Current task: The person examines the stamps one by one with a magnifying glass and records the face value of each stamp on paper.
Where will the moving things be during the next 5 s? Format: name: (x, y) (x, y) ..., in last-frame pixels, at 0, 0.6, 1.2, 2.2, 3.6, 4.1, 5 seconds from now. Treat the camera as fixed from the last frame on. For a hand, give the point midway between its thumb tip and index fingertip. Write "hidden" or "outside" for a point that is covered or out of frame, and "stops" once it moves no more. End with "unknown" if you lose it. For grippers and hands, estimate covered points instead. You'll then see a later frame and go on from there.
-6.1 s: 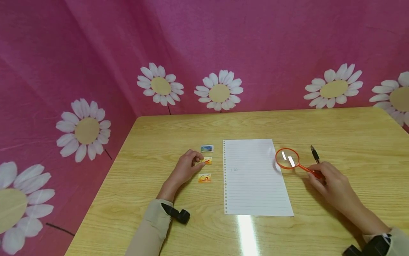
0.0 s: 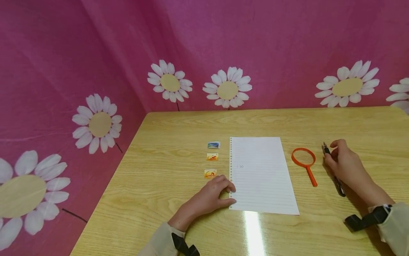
black pen: (333, 169) (334, 170) (339, 169) (363, 158) (331, 164) (320, 163) (299, 159)
right hand: (325, 150) (325, 153) (332, 154) (338, 155) (303, 167) (295, 166) (278, 163)

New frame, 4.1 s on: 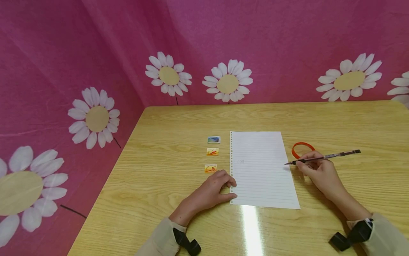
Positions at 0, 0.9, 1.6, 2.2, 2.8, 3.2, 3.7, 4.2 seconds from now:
black pen: (323, 158) (302, 154) (291, 152) (285, 150) stops
right hand: (296, 161) (279, 157) (270, 156) (266, 156) stops

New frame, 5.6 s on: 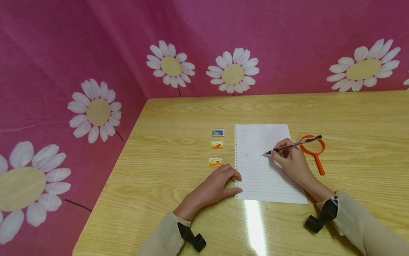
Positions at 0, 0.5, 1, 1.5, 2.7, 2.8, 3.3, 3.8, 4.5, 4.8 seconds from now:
black pen: (293, 145) (293, 145) (292, 145) (294, 145) (301, 145) (303, 146) (314, 148) (334, 150) (355, 153) (367, 154)
right hand: (273, 150) (273, 150) (273, 151) (273, 150) (278, 148) (280, 148) (289, 148) (305, 149) (321, 150) (331, 151)

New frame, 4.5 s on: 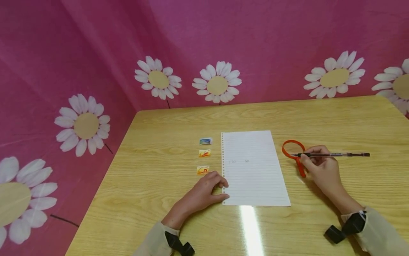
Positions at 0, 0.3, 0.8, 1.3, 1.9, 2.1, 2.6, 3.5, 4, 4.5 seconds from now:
black pen: (330, 154) (345, 154) (361, 155) (370, 156) (371, 157) (371, 157) (342, 161) (334, 165) (325, 163) (323, 163)
right hand: (301, 154) (310, 154) (322, 154) (328, 154) (326, 152) (326, 152) (331, 147) (319, 146) (311, 147) (310, 147)

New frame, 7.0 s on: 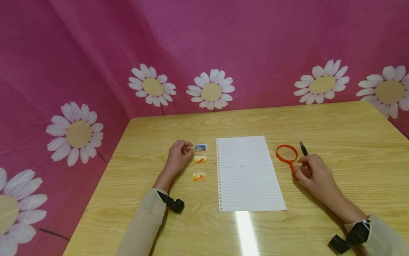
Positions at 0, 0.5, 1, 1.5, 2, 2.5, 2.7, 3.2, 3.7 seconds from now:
orange magnifying glass: (289, 161) (290, 162) (290, 161) (291, 162) (289, 161) (291, 160) (291, 157) (283, 155) (271, 155)
right hand: (297, 164) (292, 169) (293, 169) (293, 172) (295, 170) (299, 168) (299, 166) (294, 162) (283, 162)

